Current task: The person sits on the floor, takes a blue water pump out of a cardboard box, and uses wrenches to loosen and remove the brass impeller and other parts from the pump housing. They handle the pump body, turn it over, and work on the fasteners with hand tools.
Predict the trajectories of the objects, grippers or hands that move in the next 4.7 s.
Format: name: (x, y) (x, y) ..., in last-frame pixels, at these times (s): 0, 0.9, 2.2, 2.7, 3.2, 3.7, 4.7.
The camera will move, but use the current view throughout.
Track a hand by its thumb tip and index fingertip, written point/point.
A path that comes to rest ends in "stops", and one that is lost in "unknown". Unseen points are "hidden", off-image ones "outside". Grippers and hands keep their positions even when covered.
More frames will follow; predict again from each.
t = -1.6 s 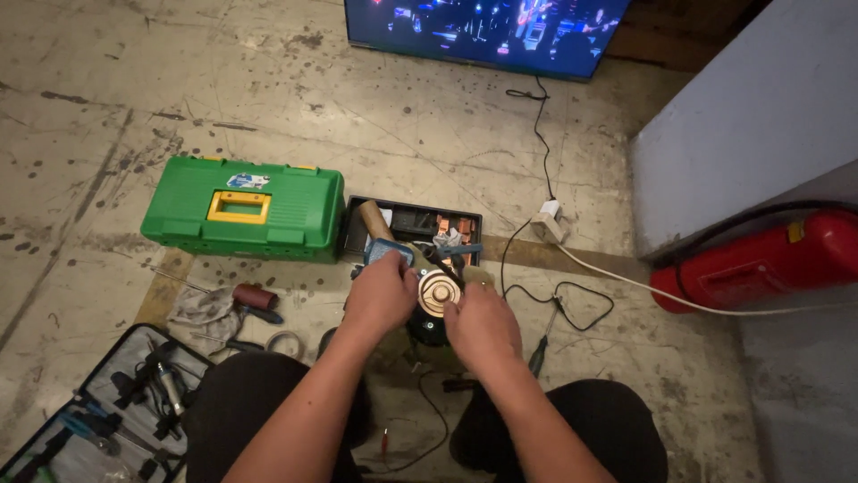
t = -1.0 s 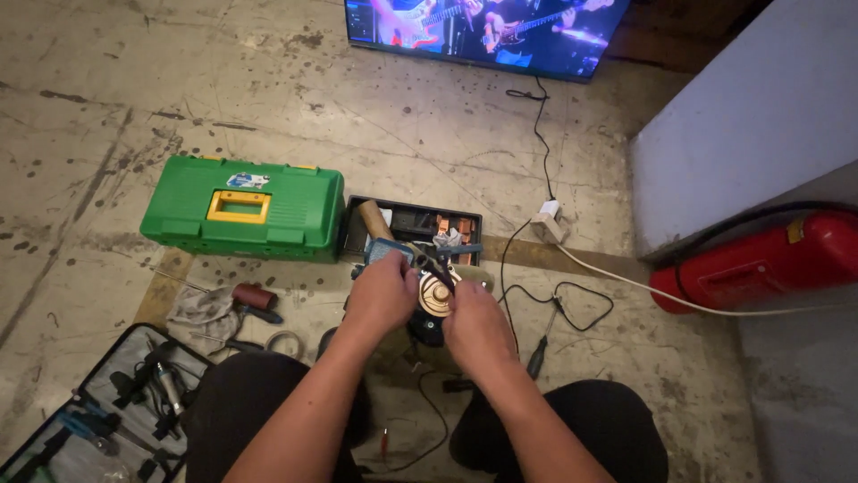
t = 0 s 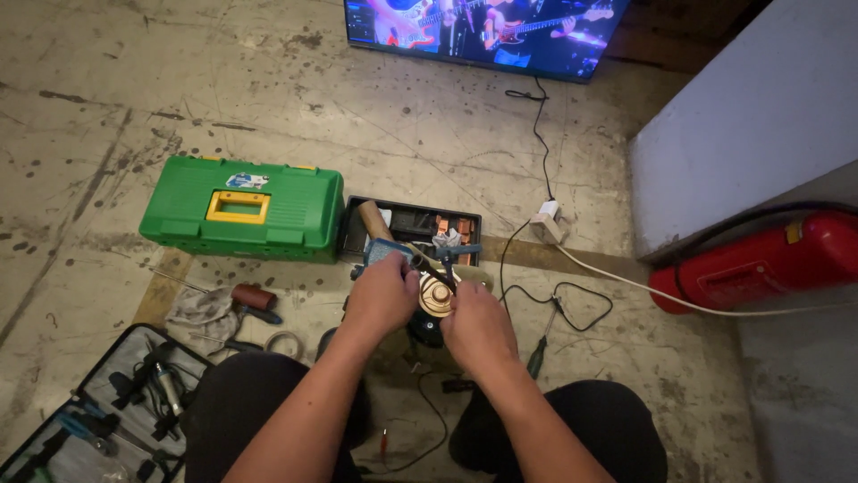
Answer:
black Y-shaped socket wrench: (440, 271) (446, 276) (364, 241) (370, 249) stops
left hand: (415, 275)/(405, 282) (431, 266)/(441, 276) (360, 230)/(380, 249) (372, 236)/(387, 258) (373, 236)/(389, 258) (375, 240)/(392, 264) (377, 241)/(393, 264)
right hand: (453, 314)/(460, 309) (429, 295)/(442, 301) (425, 330)/(448, 264) (422, 320)/(452, 262) (421, 316)/(451, 265) (423, 332)/(447, 268) (432, 329)/(434, 277)

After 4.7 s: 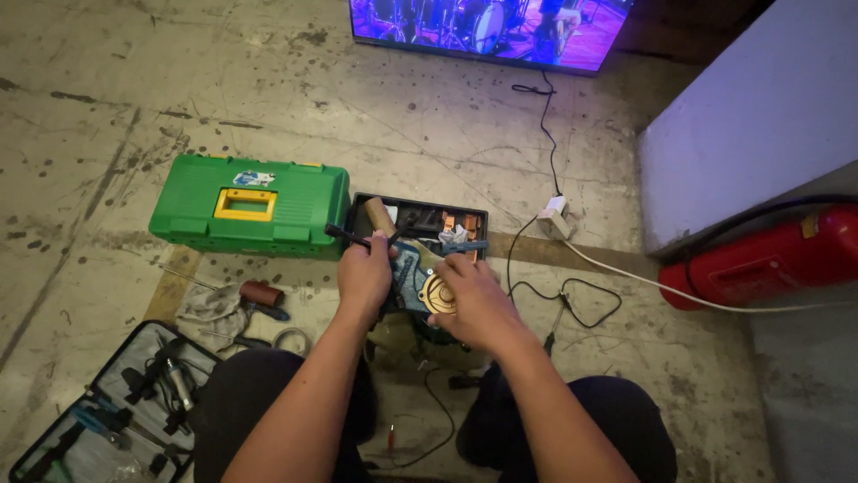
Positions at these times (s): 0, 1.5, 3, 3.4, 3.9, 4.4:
round brass pump cover: (440, 294) (440, 293) (439, 291) (437, 292) (482, 264) (510, 272)
right hand: (434, 323)/(436, 271) (437, 324)/(438, 270) (433, 318)/(435, 268) (431, 319)/(434, 269) (464, 256)/(473, 227) (509, 246)/(507, 248)

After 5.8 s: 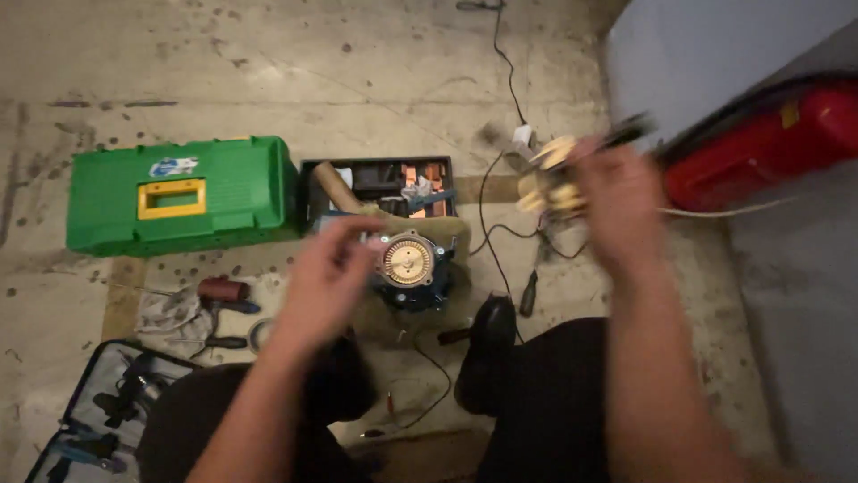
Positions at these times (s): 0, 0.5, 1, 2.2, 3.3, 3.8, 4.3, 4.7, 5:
black Y-shaped socket wrench: (603, 142) (571, 256) (522, 266) (518, 260) stops
round brass pump cover: (556, 181) hidden hidden (559, 304) stops
left hand: (372, 254)/(383, 228) (336, 270)/(339, 249) (348, 286)/(368, 273) (487, 310)/(508, 267) (375, 287)/(370, 269) (399, 260)/(401, 246) (343, 251)/(343, 226) (353, 265)/(335, 225) (355, 263)/(337, 228)
right hand: (576, 158)/(581, 173) (578, 243)/(579, 261) (534, 265)/(533, 268) (539, 265)/(519, 267) (574, 317)/(576, 313) (558, 307)/(566, 303) (576, 226)/(576, 220) (419, 267)/(415, 250) (417, 266)/(418, 250)

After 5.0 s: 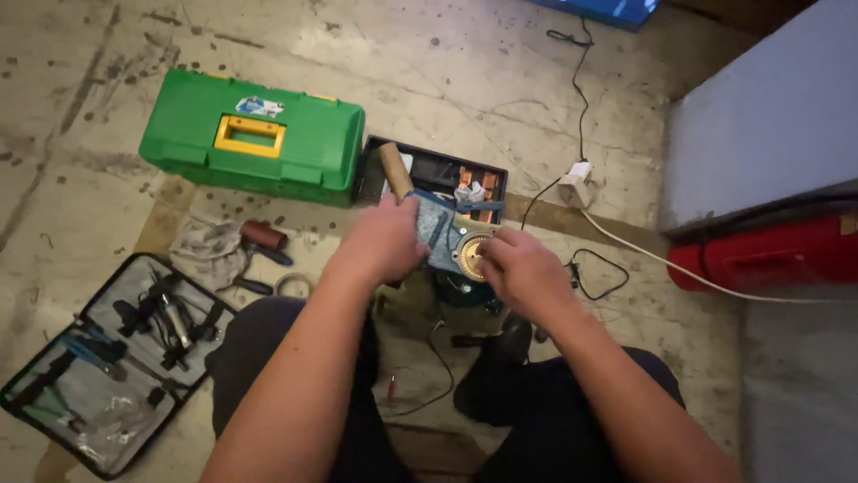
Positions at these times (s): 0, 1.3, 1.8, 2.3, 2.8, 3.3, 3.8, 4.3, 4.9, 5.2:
left hand: (420, 248)/(408, 210) (418, 237)/(411, 215) (419, 245)/(414, 213) (416, 244)/(414, 212) (454, 261)/(458, 232) (439, 278)/(450, 240) (413, 260)/(420, 236) (428, 249)/(433, 234) (419, 269)/(422, 248) (431, 267)/(439, 236)
right hand: (481, 267)/(484, 252) (482, 265)/(490, 255) (480, 263)/(490, 255) (550, 218)/(555, 219) (645, 242)/(637, 237) (544, 358)/(542, 361) (536, 352)/(540, 348) (490, 323)/(492, 323) (547, 291)/(556, 286) (546, 304)/(564, 302)

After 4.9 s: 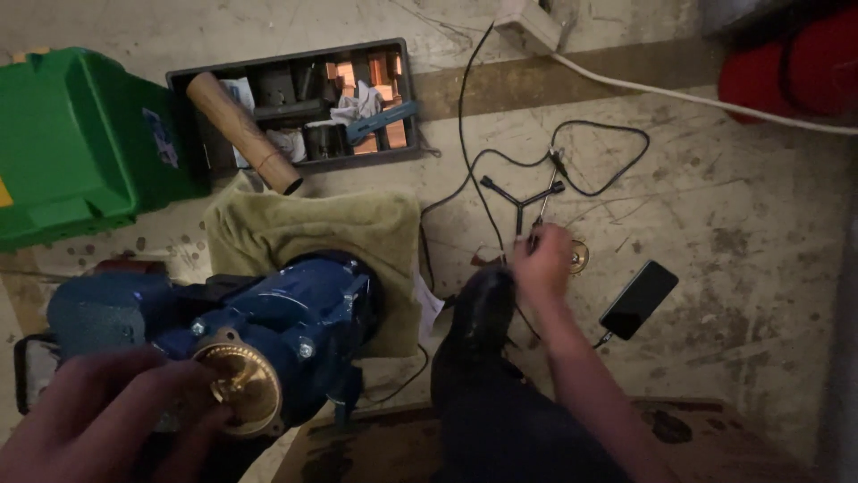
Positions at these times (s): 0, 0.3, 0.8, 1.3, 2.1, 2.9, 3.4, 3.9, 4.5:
toothed brass impeller: (237, 386) (237, 386) (237, 386) (237, 386) (237, 386) (259, 394) (151, 429) outside hidden
dark-handled screwdriver: (538, 228) (546, 232) (715, 315) (476, 384) (447, 372) (492, 391) (499, 402) (523, 411) (503, 404)
left hand: (207, 419)/(196, 385) (218, 417)/(214, 357) (222, 449)/(179, 344) (264, 438)/(230, 331) (278, 414)/(246, 314) (244, 413)/(246, 395) (137, 451)/(118, 428) outside unknown
right hand: (523, 243)/(535, 233) (529, 253)/(558, 238) (697, 414)/(705, 398) outside outside outside outside outside/(486, 479) outside/(481, 450)

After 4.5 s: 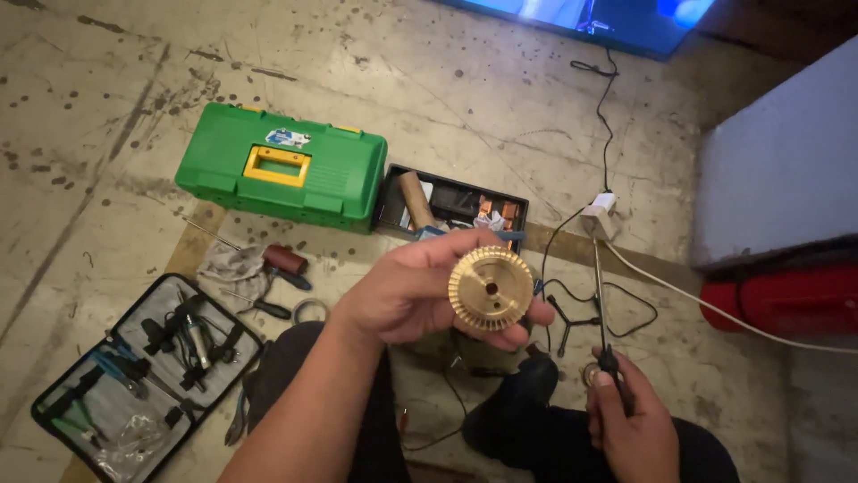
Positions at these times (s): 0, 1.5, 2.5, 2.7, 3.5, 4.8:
toothed brass impeller: (491, 287) (426, 225) (483, 241) (497, 254) (511, 280) (518, 290)
dark-handled screwdriver: (603, 342) (582, 369) (561, 387) (561, 387) hidden hidden
small reddish sandpaper piece: (536, 352) (536, 352) (602, 301) (633, 300) (530, 295) (531, 289)
left hand: (465, 277)/(508, 260) (419, 215)/(424, 223) (466, 220)/(485, 235) (473, 221)/(498, 245) (489, 246)/(513, 291) (505, 260)/(526, 294)
right hand: (601, 381)/(596, 354) (578, 398)/(584, 396) (620, 311)/(606, 290) (640, 304)/(633, 291) (502, 298)/(527, 280) (537, 282)/(535, 269)

